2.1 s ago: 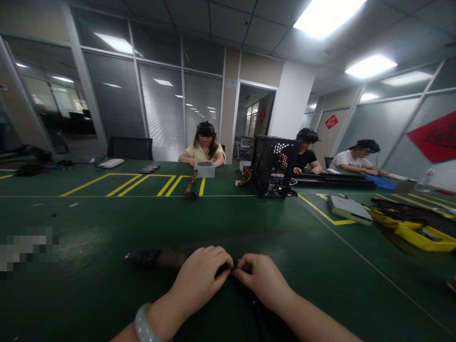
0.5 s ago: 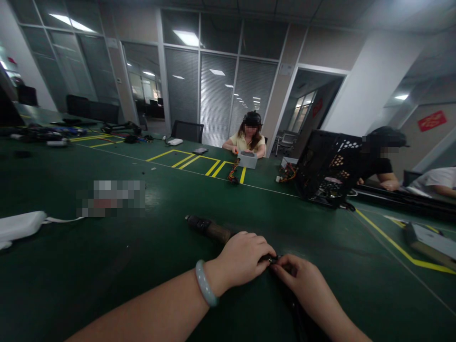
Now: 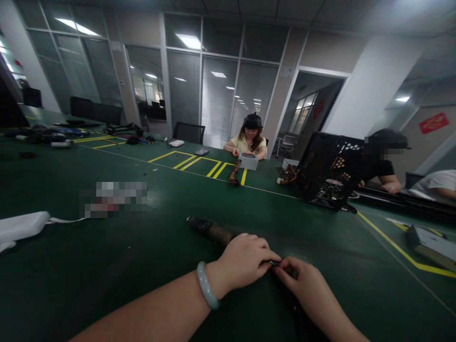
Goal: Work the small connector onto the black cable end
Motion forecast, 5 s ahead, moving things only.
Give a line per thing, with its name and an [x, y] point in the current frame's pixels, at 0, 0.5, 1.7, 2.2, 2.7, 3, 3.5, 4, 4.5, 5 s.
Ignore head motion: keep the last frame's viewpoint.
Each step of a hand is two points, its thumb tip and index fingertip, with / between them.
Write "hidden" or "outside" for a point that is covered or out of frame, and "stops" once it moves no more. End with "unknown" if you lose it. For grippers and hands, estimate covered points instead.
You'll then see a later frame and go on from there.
left hand: [271, 266]/[279, 260] [270, 266]/[272, 263] stops

